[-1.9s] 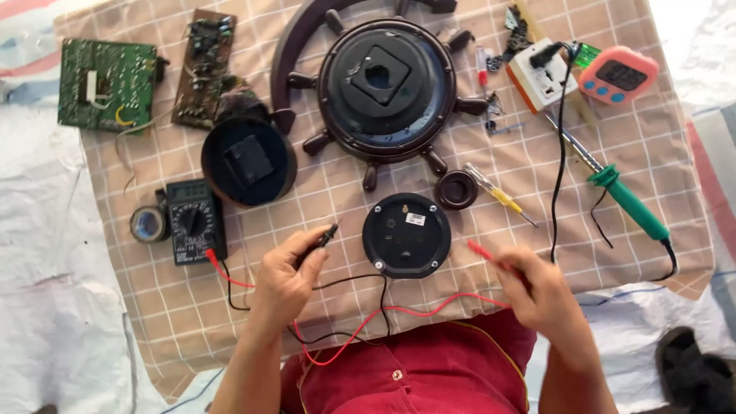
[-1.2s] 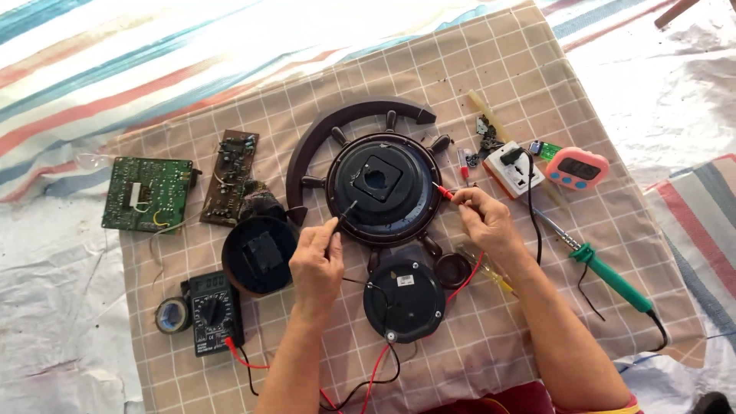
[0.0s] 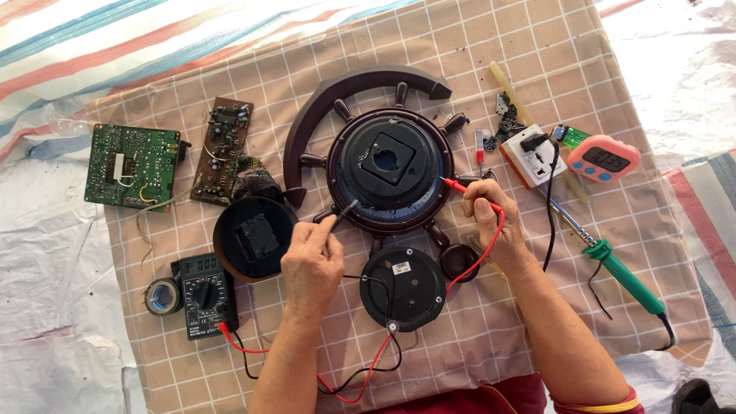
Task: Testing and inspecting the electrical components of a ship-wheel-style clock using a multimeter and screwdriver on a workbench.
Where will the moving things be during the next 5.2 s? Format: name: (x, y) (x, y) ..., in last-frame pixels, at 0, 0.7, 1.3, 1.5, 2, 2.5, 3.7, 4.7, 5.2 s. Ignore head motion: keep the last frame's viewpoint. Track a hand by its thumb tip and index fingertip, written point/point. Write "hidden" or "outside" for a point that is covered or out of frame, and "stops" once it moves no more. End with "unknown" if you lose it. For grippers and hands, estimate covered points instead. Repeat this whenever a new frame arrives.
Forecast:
black multimeter probe: (340, 215) (339, 180) (325, 192) (322, 199) (320, 205) (321, 207) (320, 231) (334, 209) (312, 199)
red multimeter probe: (465, 191) (461, 191) (457, 195) (465, 190) (464, 195) (467, 203) (458, 210) (472, 188) (473, 181)
left hand: (331, 235)/(336, 219) (340, 191)/(339, 174) (320, 205)/(323, 191) (318, 211)/(321, 197) (318, 214)/(320, 202) (315, 216)/(320, 206) (328, 230)/(329, 225) (335, 236)/(345, 215) (309, 200)/(315, 195)
right hand: (477, 195)/(462, 197) (475, 200)/(456, 199) (472, 203)/(455, 208) (482, 200)/(473, 197) (479, 195)/(470, 198) (482, 200)/(472, 208) (475, 204)/(467, 215) (470, 193)/(470, 193) (482, 189)/(472, 184)

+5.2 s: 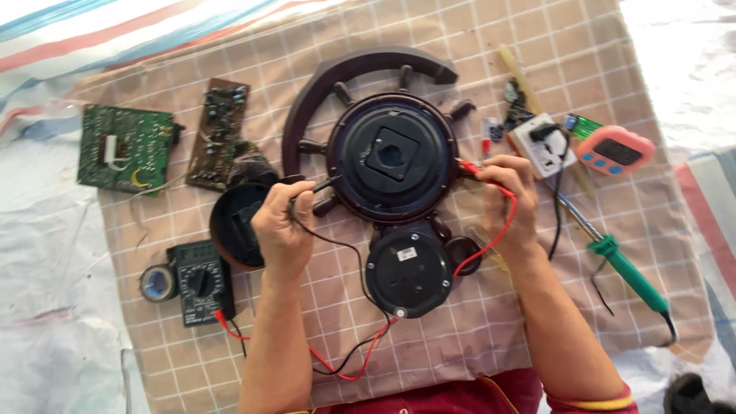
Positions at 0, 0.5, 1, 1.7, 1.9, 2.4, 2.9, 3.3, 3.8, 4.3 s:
black multimeter probe: (312, 190) (305, 191) (311, 191) (318, 193) (317, 195) (312, 207) (336, 216) (338, 217) (363, 224) (361, 221)
red multimeter probe: (481, 175) (480, 176) (482, 179) (484, 181) (483, 190) (470, 205) (451, 210) (443, 214) (435, 216) (443, 214)
left hand: (308, 191)/(315, 185) (308, 190)/(313, 188) (314, 192)/(316, 191) (327, 190)/(326, 188) (327, 189)/(327, 189) (321, 196)/(324, 206) (347, 207)/(349, 220) (349, 210)/(351, 221) (380, 217)/(380, 225) (378, 213)/(378, 222)
right hand: (490, 184)/(480, 178) (488, 183)/(480, 180) (490, 186)/(481, 182) (488, 188)/(480, 185) (489, 191)/(480, 193) (479, 195)/(468, 207) (460, 197)/(449, 205) (447, 208)/(441, 215) (440, 213)/(435, 217) (447, 209)/(441, 212)

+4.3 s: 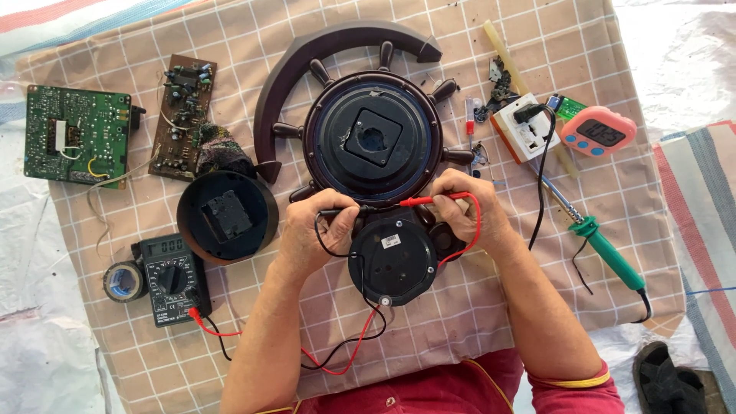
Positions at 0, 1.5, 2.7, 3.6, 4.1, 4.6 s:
black multimeter probe: (342, 210) (288, 182) (277, 181) (282, 182) (284, 182) (293, 185)
red multimeter probe: (427, 200) (457, 150) (460, 147) (457, 144) (457, 143) (446, 164)
left hand: (359, 201)/(359, 210) (296, 175)/(295, 174) (288, 175)/(287, 172) (293, 176)/(291, 175) (293, 176)/(291, 175) (295, 184)/(297, 183)
right hand: (431, 195)/(425, 198) (464, 167)/(454, 161) (469, 161)/(462, 155) (466, 158)/(456, 152) (466, 157)/(457, 160) (469, 173)/(458, 178)

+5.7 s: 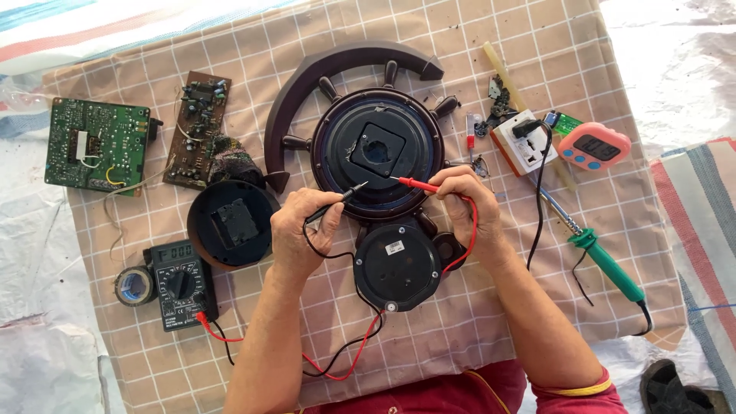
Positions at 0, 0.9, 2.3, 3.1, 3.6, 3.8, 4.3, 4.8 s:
black multimeter probe: (333, 204) (313, 205) (327, 210) (338, 211) (350, 218) (356, 218) (346, 213) (315, 204)
red multimeter probe: (423, 186) (458, 181) (451, 192) (442, 197) (426, 204) (426, 203) (445, 194) (464, 182)
left hand: (341, 202)/(342, 200) (323, 201)/(323, 201) (341, 212)/(341, 208) (351, 212)/(351, 208) (365, 216)/(365, 210) (370, 218)/(369, 212) (361, 212)/(360, 208) (331, 202)/(328, 201)
right hand: (445, 191)/(436, 197) (485, 180)/(472, 185) (454, 186)/(450, 190) (442, 191)/(438, 194) (430, 202)/(423, 201) (429, 199)/(421, 198) (448, 186)/(442, 185) (469, 175)/(464, 174)

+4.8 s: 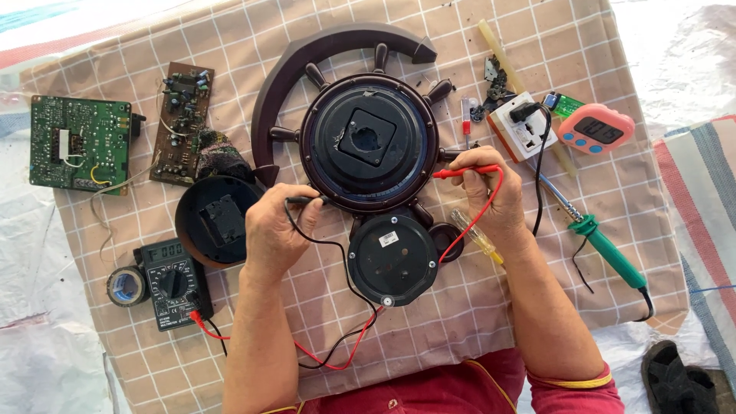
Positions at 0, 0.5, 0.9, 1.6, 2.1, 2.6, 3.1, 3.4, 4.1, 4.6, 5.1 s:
black multimeter probe: (304, 200) (293, 193) (292, 193) (293, 192) (294, 196) (305, 199) (333, 207) (330, 206) (327, 207) (319, 205) (277, 193)
red multimeter probe: (459, 173) (464, 163) (464, 168) (456, 179) (437, 190) (428, 191) (418, 196) (420, 194) (441, 185) (448, 183) (464, 168)
left hand: (321, 197)/(318, 196) (309, 190)/(305, 190) (305, 187)/(301, 188) (306, 188)/(302, 188) (307, 188)/(303, 190) (321, 197)/(316, 199) (351, 206)/(345, 202) (349, 206)/(343, 201) (345, 206)/(340, 204) (344, 204)/(337, 201) (285, 181)/(285, 183)
right hand: (464, 165)/(459, 164) (469, 162)/(463, 162) (471, 165)/(462, 162) (460, 175)/(452, 174) (439, 184)/(432, 177) (436, 186)/(436, 158) (426, 192)/(420, 164) (428, 192)/(423, 164) (449, 176)/(445, 158) (452, 182)/(456, 148) (486, 163)/(482, 150)

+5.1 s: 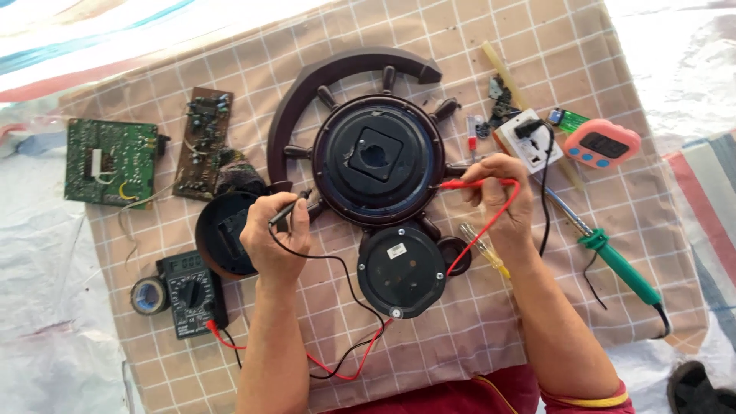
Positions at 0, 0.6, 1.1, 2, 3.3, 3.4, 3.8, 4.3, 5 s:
black multimeter probe: (289, 208) (296, 203) (294, 203) (296, 205) (295, 204) (295, 204) (295, 205) (306, 216) (319, 220)
red multimeter probe: (467, 184) (467, 172) (464, 171) (465, 193) (440, 208) (437, 210) (424, 212) (447, 189) (434, 195)
left hand: (297, 197)/(296, 199) (306, 194)/(302, 197) (305, 193)/(303, 194) (309, 194)/(304, 197) (306, 194)/(300, 199) (306, 195)/(301, 199) (305, 195)/(300, 198) (326, 209)/(319, 212) (340, 212)/(333, 212)
right hand: (488, 178)/(485, 167) (477, 173)/(469, 167) (474, 174)/(461, 168) (473, 187)/(461, 185) (448, 195)/(440, 190) (444, 200)/(438, 187) (436, 207)/(430, 187) (466, 188)/(469, 160) (453, 193)/(447, 175)

